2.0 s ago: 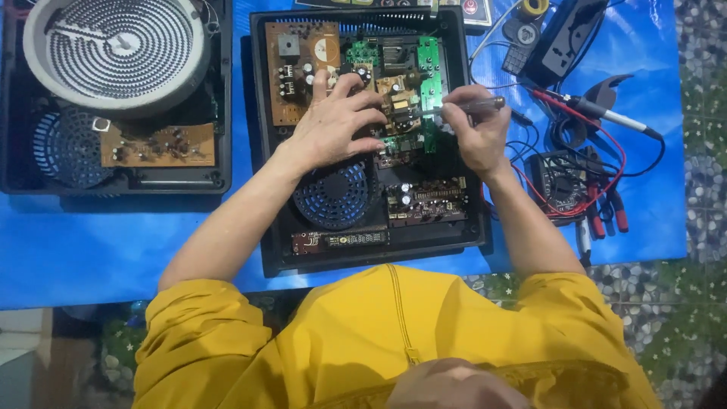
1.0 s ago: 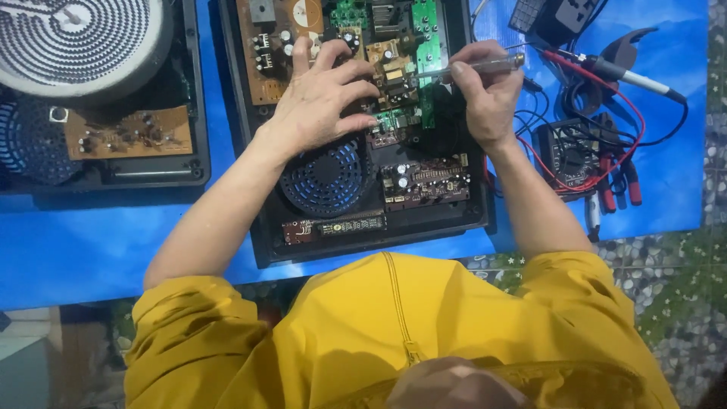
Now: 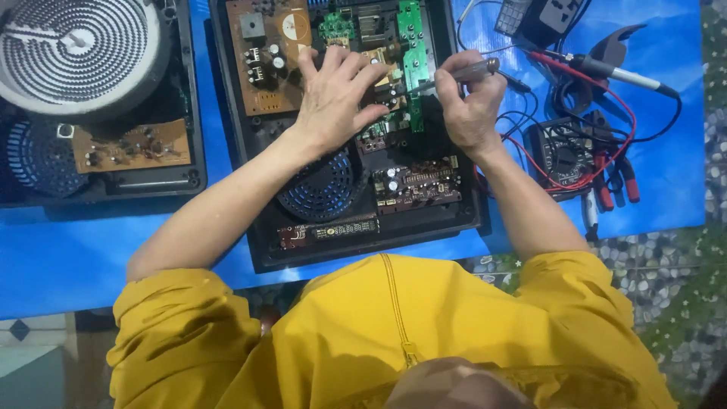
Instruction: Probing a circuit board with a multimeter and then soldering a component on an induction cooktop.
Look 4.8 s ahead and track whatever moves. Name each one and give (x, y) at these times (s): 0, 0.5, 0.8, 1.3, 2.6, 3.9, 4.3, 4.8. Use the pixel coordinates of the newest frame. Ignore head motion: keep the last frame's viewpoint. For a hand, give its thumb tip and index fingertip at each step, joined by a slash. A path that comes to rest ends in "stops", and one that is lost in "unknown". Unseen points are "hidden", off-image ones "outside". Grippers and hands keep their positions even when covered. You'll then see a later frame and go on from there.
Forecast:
left hand: (387, 109)/(385, 68) (381, 106)/(382, 73) (382, 106)/(377, 75) (386, 104)/(375, 75) (384, 106)/(373, 78) (375, 113)/(366, 73) (366, 102)/(358, 88) (366, 104)/(357, 85)

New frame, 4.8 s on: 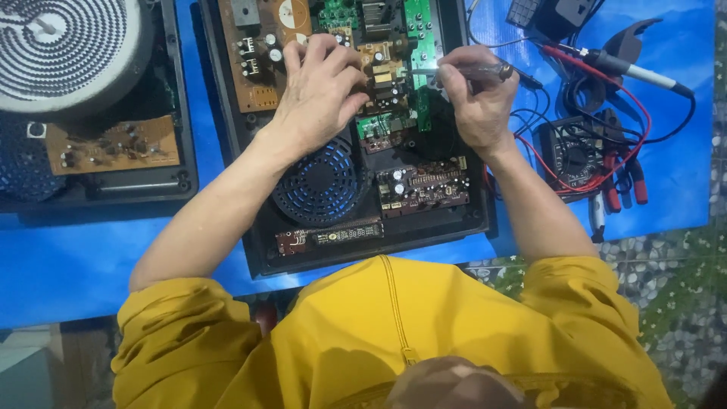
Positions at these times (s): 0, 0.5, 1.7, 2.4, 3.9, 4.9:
clear-handled screwdriver: (459, 72) (450, 76) (446, 73) (440, 76) (433, 82) (465, 67)
left hand: (368, 99)/(359, 79) (368, 103)/(359, 78) (375, 110)/(384, 66) stops
right hand: (444, 67)/(441, 68) (434, 73)/(431, 73) (431, 73)/(429, 62) (426, 77)/(424, 65) (420, 85)/(416, 72) (459, 54)/(449, 64)

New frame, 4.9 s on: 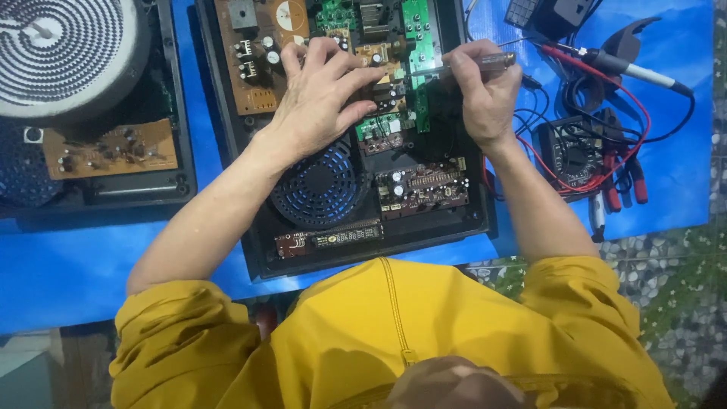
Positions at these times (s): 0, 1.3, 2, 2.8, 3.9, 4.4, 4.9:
clear-handled screwdriver: (462, 67) (456, 74) (442, 97) (457, 88) stops
right hand: (457, 54)/(447, 64) (448, 69)/(438, 69) (428, 92)/(424, 92) (446, 81)/(439, 89) (446, 74)/(438, 82) stops

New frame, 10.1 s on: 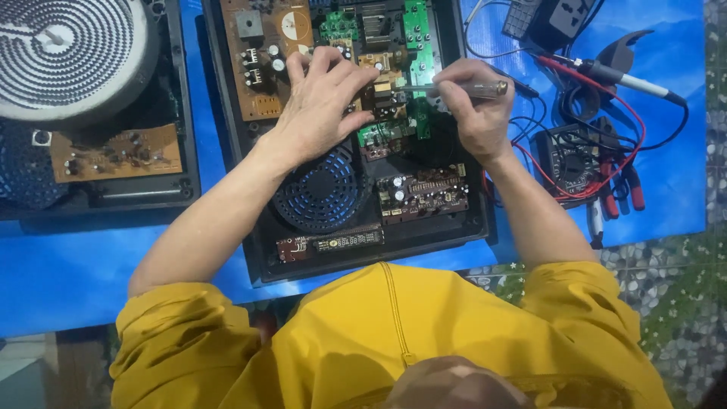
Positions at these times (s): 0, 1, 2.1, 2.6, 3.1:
clear-handled screwdriver: (454, 89) (451, 88) (465, 81) stops
right hand: (441, 81)/(435, 84) (439, 86)/(433, 88) (454, 72)/(449, 79) stops

